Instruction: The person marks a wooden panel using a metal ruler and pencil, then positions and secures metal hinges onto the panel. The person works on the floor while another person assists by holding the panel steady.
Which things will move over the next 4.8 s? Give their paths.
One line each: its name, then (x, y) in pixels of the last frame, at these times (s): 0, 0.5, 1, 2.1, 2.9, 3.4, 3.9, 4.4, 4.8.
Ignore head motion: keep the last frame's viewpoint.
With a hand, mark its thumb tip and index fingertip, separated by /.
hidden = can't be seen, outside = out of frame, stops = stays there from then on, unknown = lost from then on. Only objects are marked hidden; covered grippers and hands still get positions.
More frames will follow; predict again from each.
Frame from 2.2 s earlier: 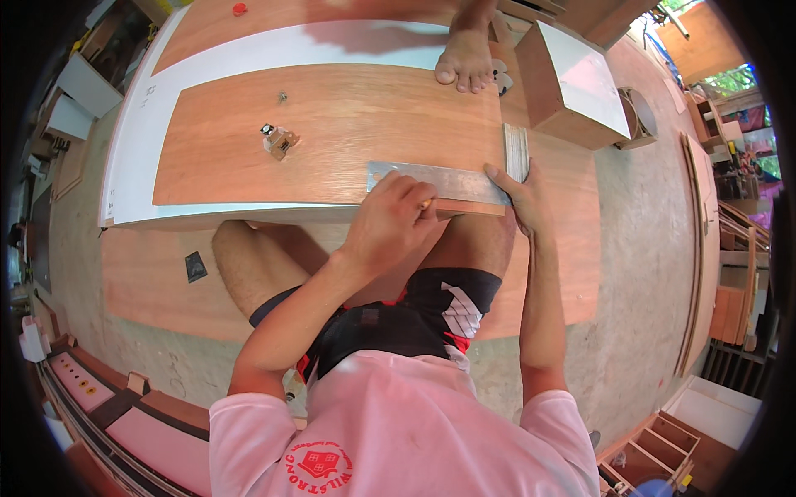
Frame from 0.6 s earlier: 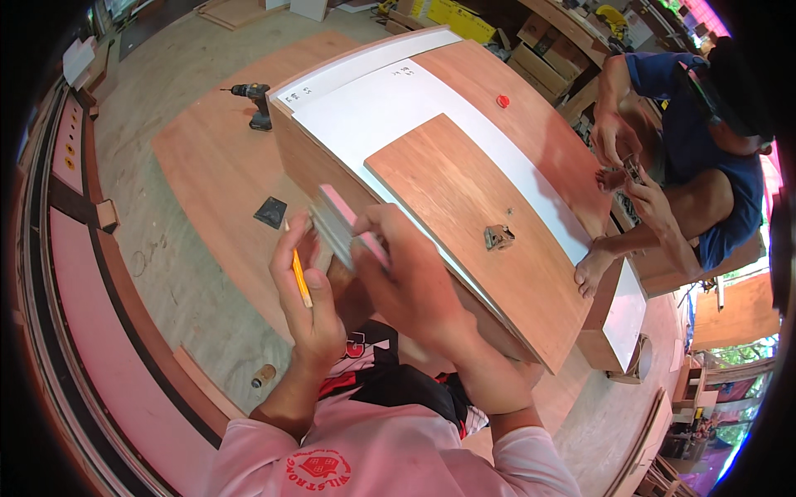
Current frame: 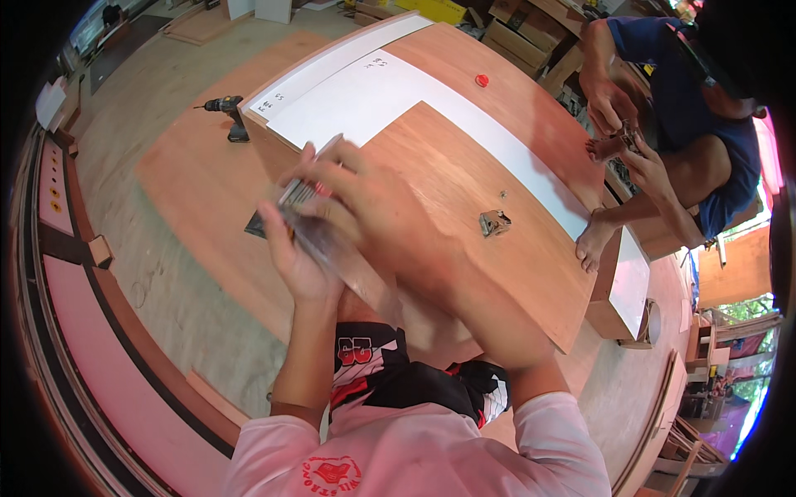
metal try square: (323, 242) (384, 152) (386, 165) (369, 173) (366, 167) (365, 170) stops
yellow pencil: (323, 180) (341, 129) (342, 146) (322, 153) stops
left hand: (253, 201)/(301, 155) (336, 107)/(357, 100) (359, 146)/(348, 134) (349, 151)/(337, 138) stops
right hand: (307, 214)/(300, 178) (363, 104)/(371, 94) (370, 122)/(373, 111) (348, 147)/(366, 114) (367, 128)/(367, 117) (354, 139)/(365, 115) (355, 138)/(364, 113) (349, 167)/(360, 118) (348, 170)/(356, 120)

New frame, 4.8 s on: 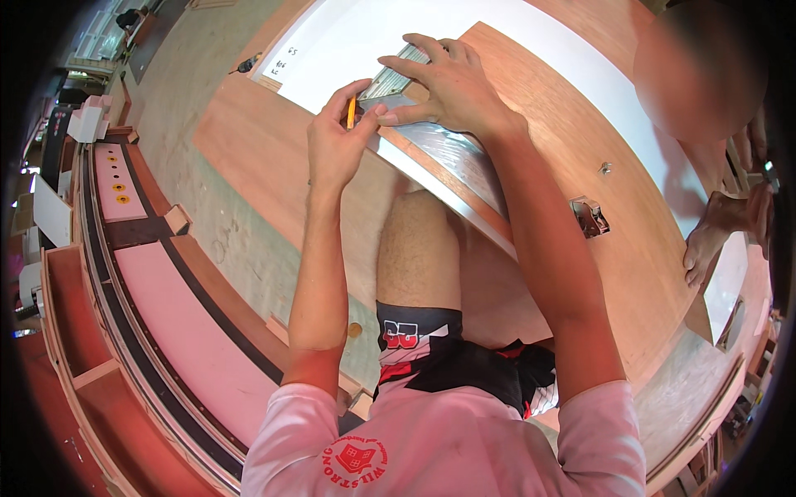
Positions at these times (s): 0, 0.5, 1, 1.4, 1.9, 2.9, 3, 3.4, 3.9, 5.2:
yellow pencil: (351, 112) (313, 110) (363, 145) (370, 139) (384, 165) (388, 172) (373, 159) (386, 167) (375, 160) (371, 89)
left hand: (383, 107)/(369, 85) (338, 100)/(334, 84) (393, 137)/(394, 138) (398, 134)/(394, 137) (410, 152)/(405, 150) (411, 156)/(409, 152) (404, 150)/(403, 147) (411, 155)/(408, 152) (409, 152)/(405, 149) (382, 81)/(372, 82)
right hand: (385, 129)/(388, 60) (384, 132)/(386, 62) (384, 129)/(384, 63) (387, 124)/(386, 62) (384, 127)/(385, 63) (386, 126)/(386, 63) (385, 125)/(385, 62) (384, 127)/(385, 63) (383, 127)/(385, 62) (407, 90)/(398, 53)

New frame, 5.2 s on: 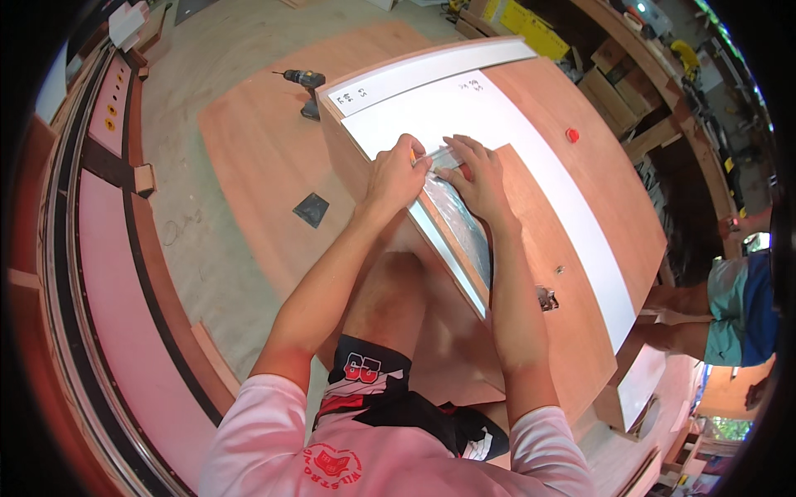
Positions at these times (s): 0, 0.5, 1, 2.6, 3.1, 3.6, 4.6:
metal try square: (444, 199) (412, 119) (435, 137) (425, 138) stops
yellow pencil: (413, 158) (351, 110) hidden hidden hidden hidden hidden
metal cabinet hinge: (546, 298) (546, 298) (546, 298) (546, 298) (546, 298) (546, 298) (480, 271)
left hand: (425, 156)/(416, 152) (375, 103)/(366, 103) (400, 119)/(385, 122) unknown
right hand: (441, 171)/(447, 141) (520, 152)/(543, 126) (568, 327)/(575, 316) (550, 327)/(556, 320) (553, 336)/(558, 330) (539, 316)/(546, 305) (486, 292)/(490, 283)

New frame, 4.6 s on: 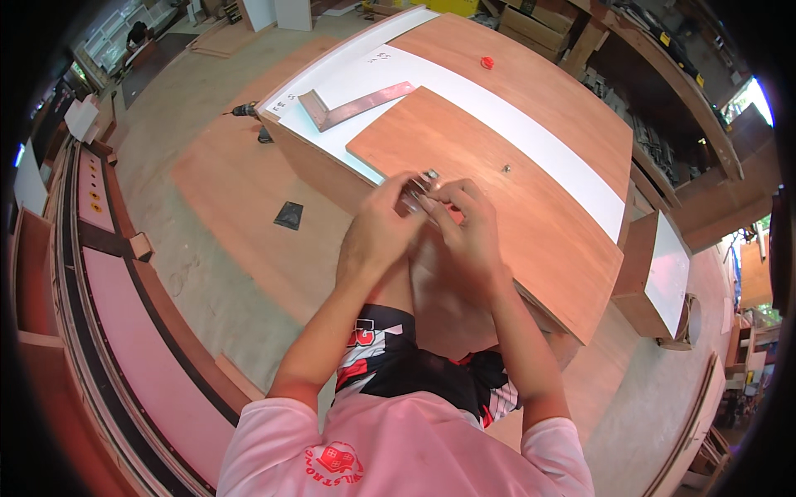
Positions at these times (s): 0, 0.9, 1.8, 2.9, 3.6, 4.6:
metal cabinet hinge: (419, 190) (383, 151) (389, 156) (387, 152) (382, 161) (389, 168)
left hand: (432, 203)/(416, 173) (373, 165)/(361, 141) (378, 160)/(375, 149) (403, 172)/(379, 145) (394, 201)/(367, 154) (393, 197)/(377, 169)
right hand: (430, 204)/(433, 198) (399, 157)/(404, 148) (405, 160)/(408, 149) (407, 158)/(405, 146) (403, 177)/(406, 156) (408, 190)/(401, 166)

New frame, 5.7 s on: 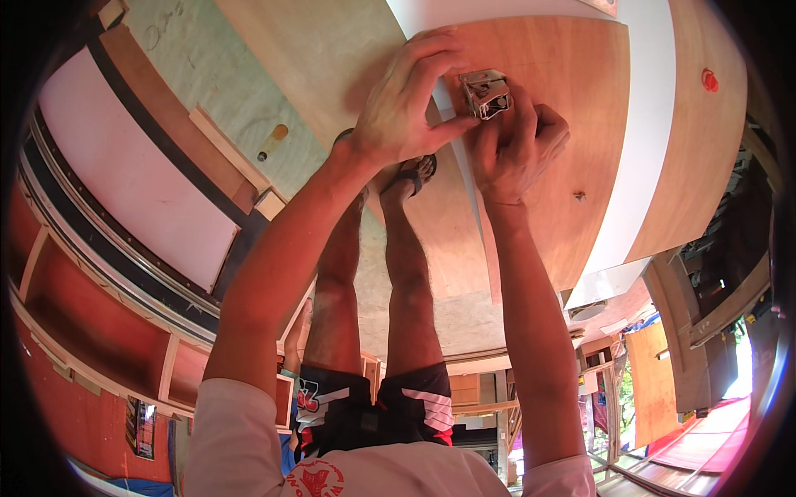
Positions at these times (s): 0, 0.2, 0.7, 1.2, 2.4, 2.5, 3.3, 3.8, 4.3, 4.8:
metal cabinet hinge: (485, 94) (486, 94) (485, 94) (482, 93) (481, 92) (482, 92) (508, 104) stops
left hand: (468, 118)/(469, 62) (469, 116)/(472, 62) (464, 116)/(468, 71) (466, 115)/(468, 65) (464, 112)/(464, 60) (464, 114)/(466, 61) (338, 269)/(304, 245) (374, 278)/(350, 266) (373, 269)/(350, 259) (352, 283)/(330, 260)
right hand: (492, 114)/(505, 81) (495, 114)/(505, 80) (491, 113)/(503, 82) (488, 112)/(503, 81) (485, 109)/(504, 78) (485, 109)/(506, 79) (506, 106)/(527, 78) (528, 95)/(547, 78) (544, 96)/(567, 92) (533, 114)/(552, 91)

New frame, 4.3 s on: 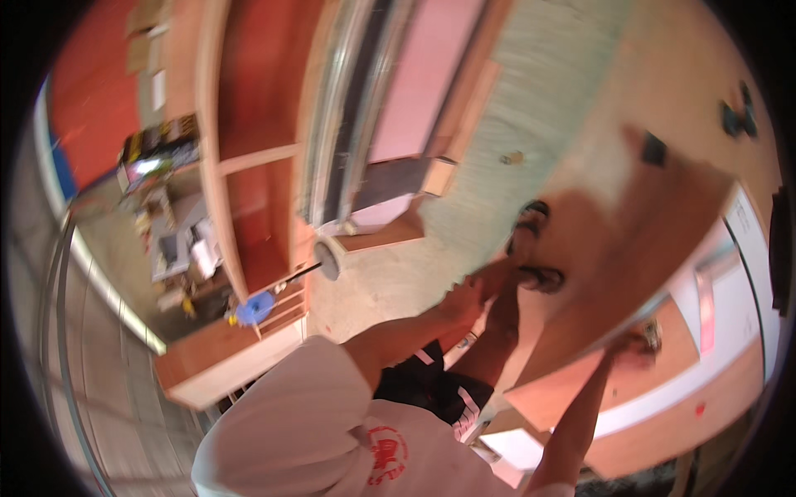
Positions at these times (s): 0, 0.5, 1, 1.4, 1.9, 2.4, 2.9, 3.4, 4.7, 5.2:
cordless drill: (738, 114) (738, 114) (738, 114) (738, 114) (738, 114) (738, 114) (734, 111) (728, 90) (745, 384) (746, 371)
left hand: (485, 305)/(478, 283) (465, 297)/(467, 268) (485, 281)/(492, 255) (621, 250)/(630, 228) (656, 117)/(657, 104) (711, 93)/(706, 95) (732, 132)/(728, 118) (737, 89)/(733, 87) (733, 373)/(749, 367) (731, 359)/(750, 354)
right hand: (645, 333)/(653, 342) (641, 339)/(657, 340) (637, 331)/(652, 332) (632, 324)/(648, 326) (639, 337)/(645, 336) (620, 358)/(619, 357) (618, 374)/(614, 373) (627, 370)/(626, 369) (637, 340)/(637, 308) (637, 340)/(636, 328)

